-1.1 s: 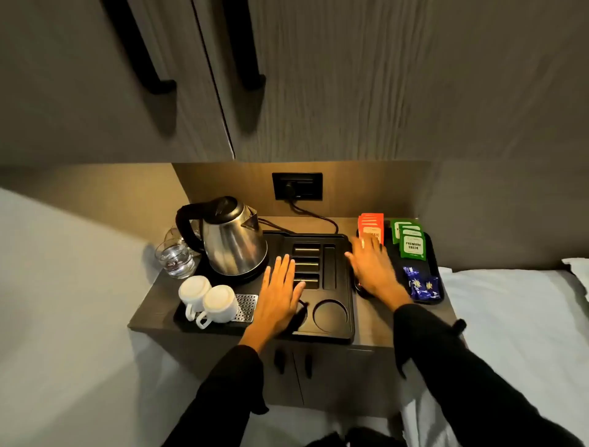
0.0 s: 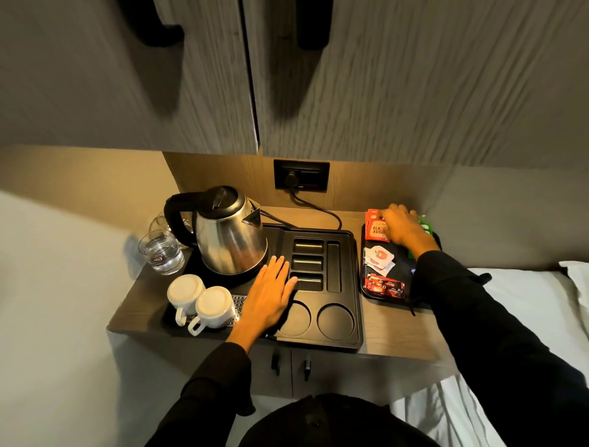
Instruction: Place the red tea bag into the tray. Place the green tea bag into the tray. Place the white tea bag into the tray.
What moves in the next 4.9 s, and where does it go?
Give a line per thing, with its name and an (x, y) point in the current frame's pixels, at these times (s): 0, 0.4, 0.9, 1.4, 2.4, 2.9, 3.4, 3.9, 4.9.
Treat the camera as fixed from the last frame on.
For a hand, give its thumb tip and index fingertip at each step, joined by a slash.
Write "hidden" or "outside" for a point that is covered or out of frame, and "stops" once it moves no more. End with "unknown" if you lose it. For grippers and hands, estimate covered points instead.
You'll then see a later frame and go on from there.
red tea bag: (377, 229) (350, 241) (347, 245) stops
green tea bag: (422, 246) (422, 246) (422, 246) (415, 242) (348, 266) stops
white tea bag with red logo: (379, 256) (379, 256) (379, 256) (379, 256) (379, 256) (379, 256) (380, 248) (309, 236) (305, 242)
right hand: (388, 230)/(383, 216) (360, 244)/(358, 239) (381, 239)/(383, 243) (419, 254)/(421, 230) (345, 267)/(355, 257) (378, 252)/(388, 245) (379, 258)/(382, 246) (312, 240)/(311, 230) (383, 290)/(382, 283)

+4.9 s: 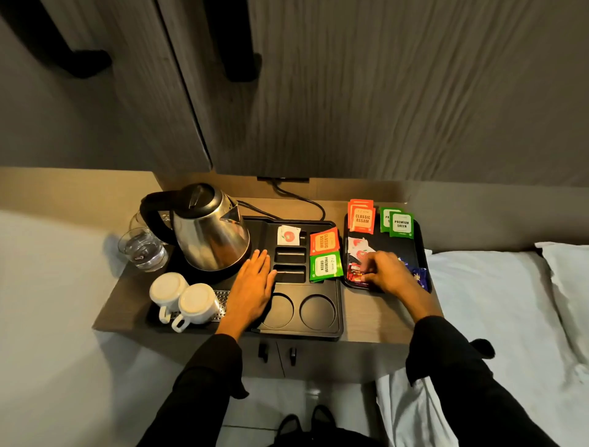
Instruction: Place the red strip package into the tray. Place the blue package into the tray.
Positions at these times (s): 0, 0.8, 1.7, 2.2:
red strip package: (361, 273) (281, 249) (288, 256) (288, 256)
blue package: (406, 277) (406, 277) (398, 268) (313, 256)
right hand: (364, 280)/(363, 273) (285, 252)/(282, 246) (391, 278)/(405, 268) (309, 265)/(308, 245)

